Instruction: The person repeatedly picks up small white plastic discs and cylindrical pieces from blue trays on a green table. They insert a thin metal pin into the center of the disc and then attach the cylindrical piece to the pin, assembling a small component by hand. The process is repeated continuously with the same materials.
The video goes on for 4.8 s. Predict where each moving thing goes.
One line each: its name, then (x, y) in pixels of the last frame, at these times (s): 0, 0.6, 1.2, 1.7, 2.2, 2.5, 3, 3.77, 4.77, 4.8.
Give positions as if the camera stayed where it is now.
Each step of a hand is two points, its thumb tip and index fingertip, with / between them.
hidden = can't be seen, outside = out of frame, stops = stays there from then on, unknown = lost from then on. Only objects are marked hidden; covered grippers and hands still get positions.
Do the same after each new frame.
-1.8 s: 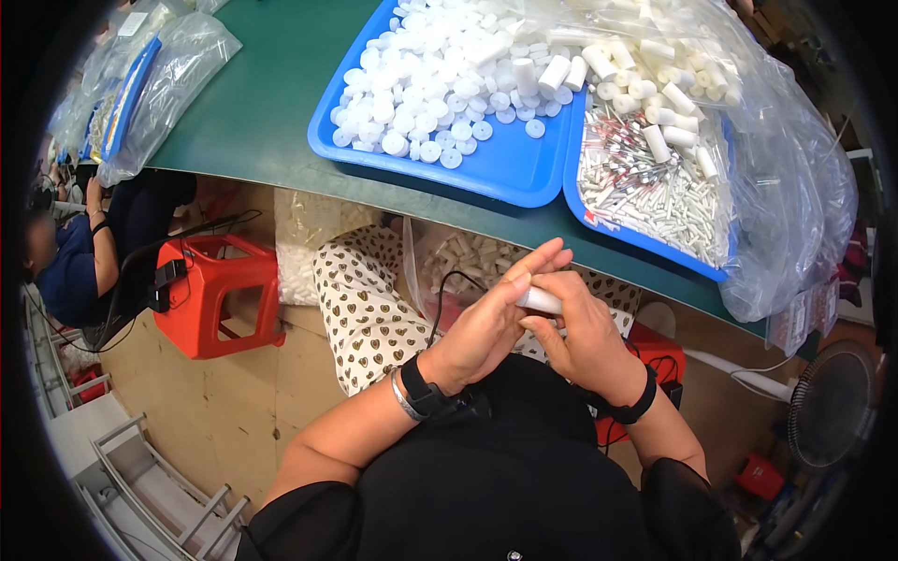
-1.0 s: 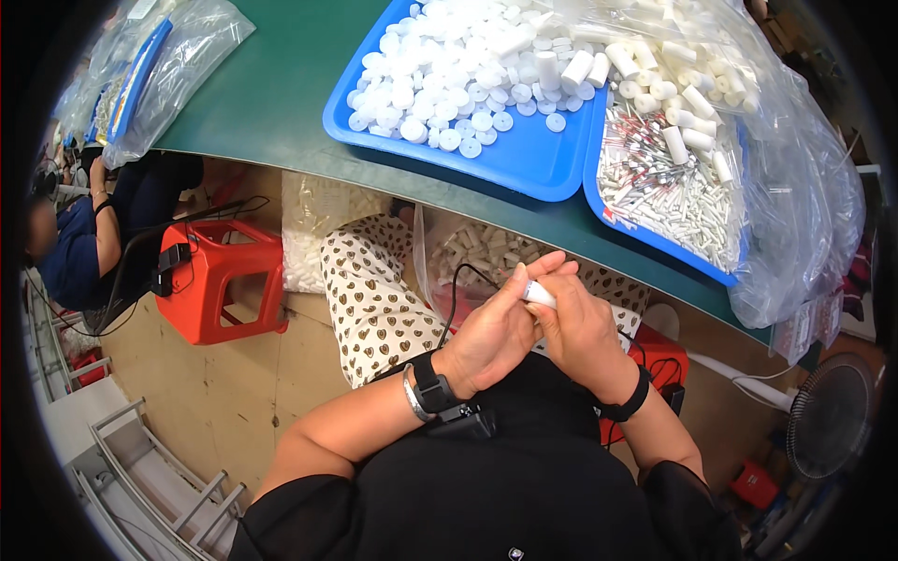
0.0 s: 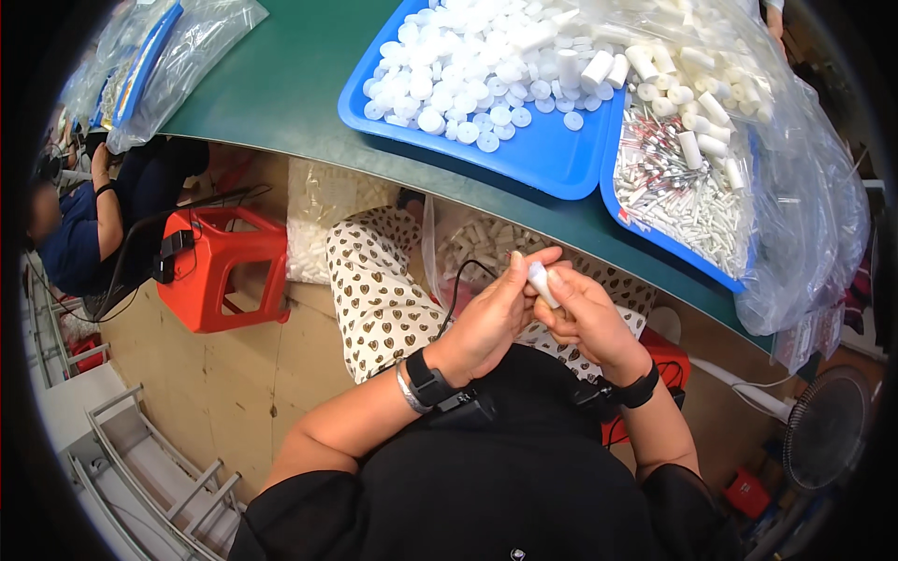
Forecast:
white plastic disc: hidden hidden hidden hidden hidden hidden (577, 234) (573, 239) (575, 257) (571, 253)
thin pin with red tip: hidden hidden hidden hidden (714, 174) (731, 190) (630, 252) (623, 254) (593, 276) (596, 277)
left hand: (515, 253)/(556, 259) (514, 257)/(546, 269) (557, 232)/(569, 228) (534, 134)/(552, 103) (517, 133)/(525, 122) (572, 125)/(573, 109) (559, 212)/(588, 217) (563, 225)/(582, 222) (560, 245)/(581, 249) (553, 241)/(575, 246)
right hand: (555, 272)/(531, 292) (515, 294)/(522, 275) (706, 179)/(706, 150) (689, 206)/(694, 191) (731, 199)/(733, 192) (747, 204)/(750, 200) (662, 270)/(669, 268) (662, 278)/(666, 265) (627, 277)/(630, 267) (638, 273)/(641, 263)

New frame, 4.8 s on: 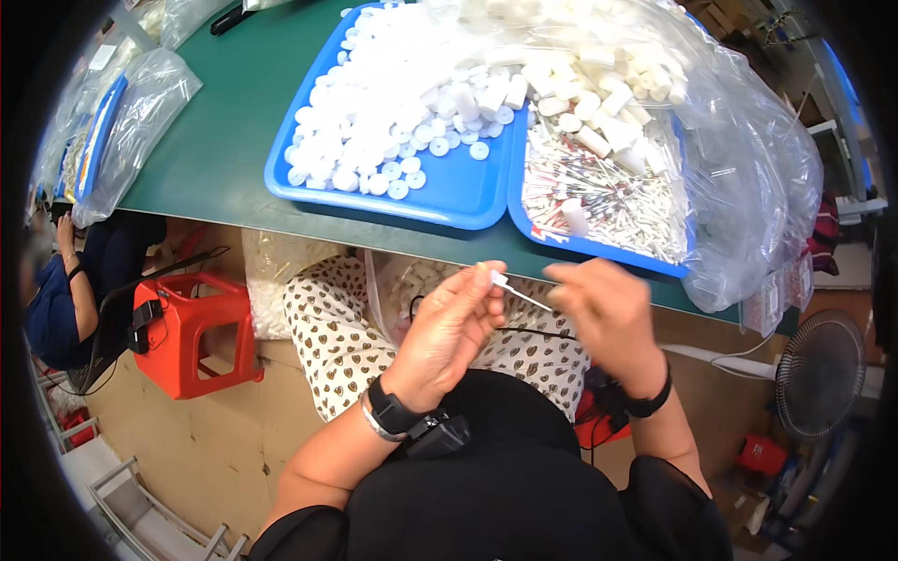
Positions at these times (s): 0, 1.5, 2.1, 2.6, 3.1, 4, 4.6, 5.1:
white plastic disc: (495, 276) (517, 283) (496, 282) (507, 301) (508, 311) (472, 306) (472, 308) hidden
thin pin with red tip: (523, 295) (531, 290) (523, 306) (523, 326) hidden hidden hidden hidden
white plastic cylinder: (574, 216) (574, 216) (579, 228) (530, 314) (529, 325) (498, 313) (497, 307) (503, 316)
left hand: (474, 269)/(499, 269) (506, 288)/(521, 260) (480, 277)/(507, 267) (492, 298)/(513, 294) (519, 319)/(524, 286) (495, 299)/(511, 304) (507, 317)/(513, 285) (490, 299)/(517, 264)
right hand: (564, 283)/(564, 273) (541, 291)/(527, 297) (566, 250)/(584, 231) (532, 310)/(524, 308) (552, 316)/(550, 299) (651, 254)/(661, 227) (524, 324)/(531, 299) (492, 332)/(499, 306)

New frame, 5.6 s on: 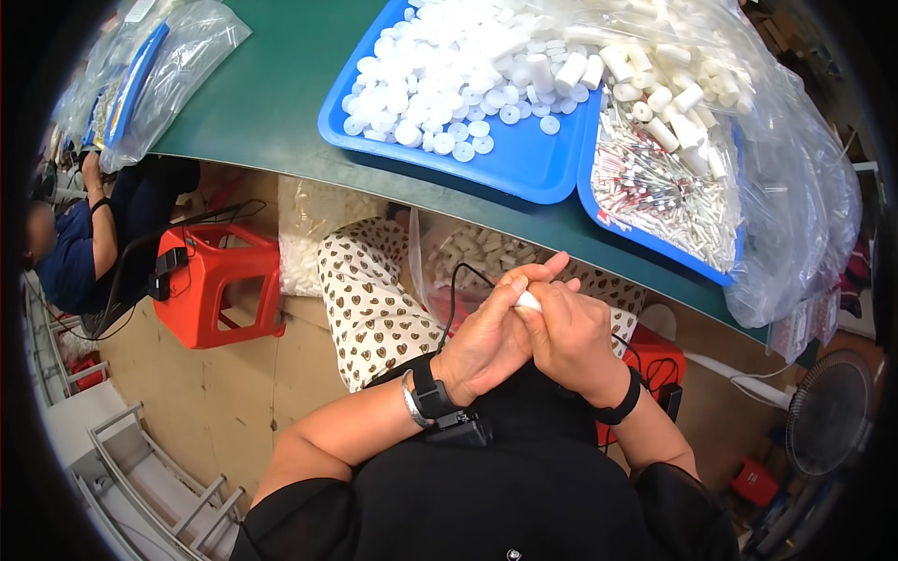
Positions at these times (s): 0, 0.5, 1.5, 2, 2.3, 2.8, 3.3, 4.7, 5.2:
white plastic disc: hidden hidden hidden hidden hidden hidden (584, 262) (566, 274) (565, 269)
thin pin with red tip: hidden hidden hidden hidden hidden (722, 214) (653, 259) (597, 296) (576, 275)
left hand: (517, 272)/(554, 265) (503, 266)/(544, 259) (505, 267)/(543, 273) (488, 266)/(506, 268) (531, 190)/(531, 176) (544, 142)/(550, 122) (566, 252)/(595, 242) (553, 262)/(570, 253) (552, 267)/(573, 264)
right hand: (526, 308)/(532, 290) (522, 305)/(526, 287) (522, 293)/(507, 304) (562, 296)/(570, 273) (690, 196)/(692, 189) (711, 217)/(712, 205) (648, 266)/(644, 252) (587, 294)/(593, 283) (582, 288)/(583, 279)

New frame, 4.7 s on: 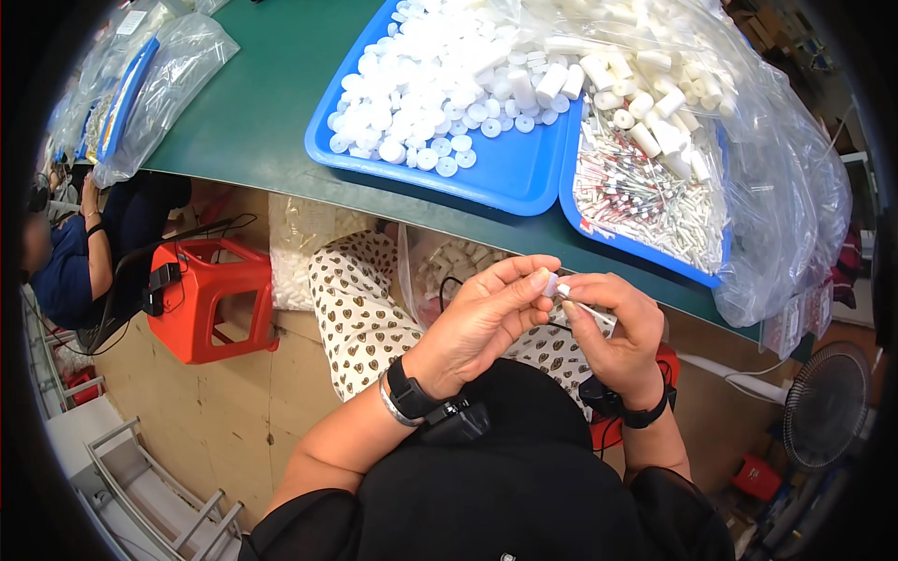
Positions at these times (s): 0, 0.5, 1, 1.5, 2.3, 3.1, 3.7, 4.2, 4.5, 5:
white plastic disc: (550, 283) (550, 278) (538, 269) (538, 272) (534, 258) (556, 268) (555, 284) (563, 284) (553, 298) (540, 292)
thin pin with red tip: (581, 304) (561, 284) (561, 288) (563, 293) (565, 279) (573, 276) (572, 309) (579, 312) (560, 330) (564, 309)
white plastic cylinder: hidden hidden hidden (703, 164) (703, 164) (703, 164) (694, 161) (599, 272) (576, 303) (557, 296)
left hand: (537, 273)/(554, 262) (537, 277)/(558, 273) (521, 260)/(543, 262) (524, 261)/(546, 266) (516, 248)/(541, 237) (547, 271)/(559, 244) (545, 275)/(566, 267) (554, 283)/(580, 265) (548, 294)/(564, 284) (532, 283)/(548, 272)
right hand: (571, 302)/(577, 292) (568, 297)/(567, 288) (612, 272)/(616, 258) (676, 238)/(676, 236) (649, 255)/(656, 242) (582, 282)/(574, 279) (699, 174)/(705, 158) (612, 281)/(598, 260) (591, 296)/(570, 288) (558, 320)/(568, 309)

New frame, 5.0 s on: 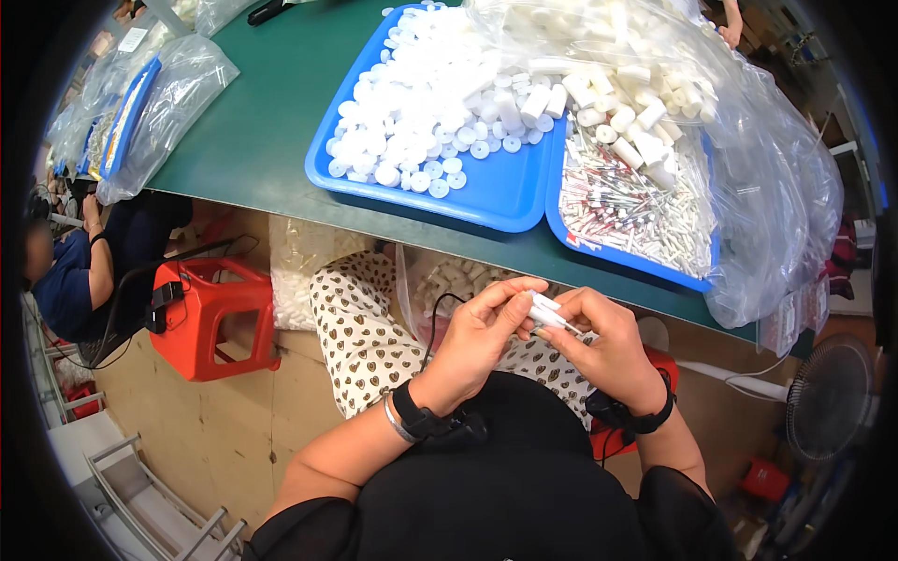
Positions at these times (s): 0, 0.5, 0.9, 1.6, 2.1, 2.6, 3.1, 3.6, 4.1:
white plastic disc: (532, 304) (529, 300) (513, 306) (500, 298) hidden hidden hidden hidden hidden
thin pin with red tip: (556, 320) (570, 337) (555, 336) (557, 308) hidden hidden hidden hidden hidden
white plastic cylinder: (547, 307) (554, 314) (540, 319) (539, 303) (551, 331) (534, 313) (505, 311) (503, 314) (490, 319)
left hand: (523, 296)/(539, 285) (540, 314)/(543, 279) (521, 306)/(541, 297) (523, 296)/(532, 289) (545, 328)/(566, 296) (511, 290)/(543, 273) (480, 281)/(522, 275) (481, 291)/(517, 284) (480, 304)/(506, 312)
right hand: (550, 331)/(560, 320) (603, 282)/(604, 269) (706, 202)/(713, 196) (556, 335)/(565, 298) (526, 341)/(533, 319) (524, 329)/(536, 304) (496, 326)/(506, 297) (509, 310)/(495, 328) (483, 332)/(492, 307)

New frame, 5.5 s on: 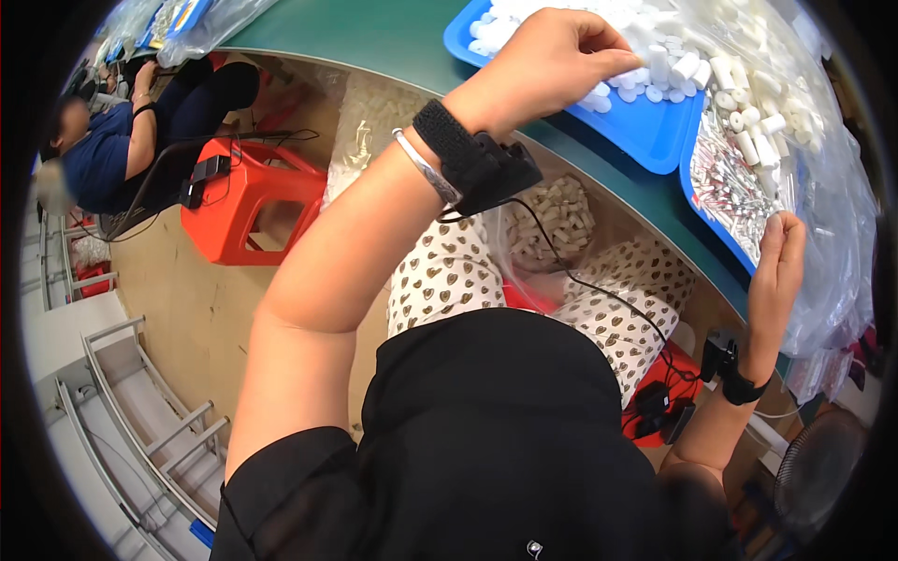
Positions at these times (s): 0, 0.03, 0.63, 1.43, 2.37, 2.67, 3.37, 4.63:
white plastic disc: hidden hidden hidden (623, 283) (618, 287) (615, 283) (602, 244) (614, 259)
thin pin with red tip: hidden hidden (658, 232) (609, 314) (624, 304) (629, 294) (630, 275) (627, 269)
left hand: (632, 67)/(624, 64) (638, 63)/(630, 62) (622, 230)/(638, 229) (625, 277)/(635, 273) (616, 280)/(629, 277) (611, 277)/(625, 274) (593, 229)/(613, 230) (605, 243)/(620, 247)
right hand: (775, 220)/(768, 217) (772, 221)/(765, 216) (662, 243)/(655, 241) (611, 324)/(616, 314) (625, 313)/(625, 310) (629, 307)/(628, 306) (633, 288)/(641, 288) (632, 279)/(639, 280)

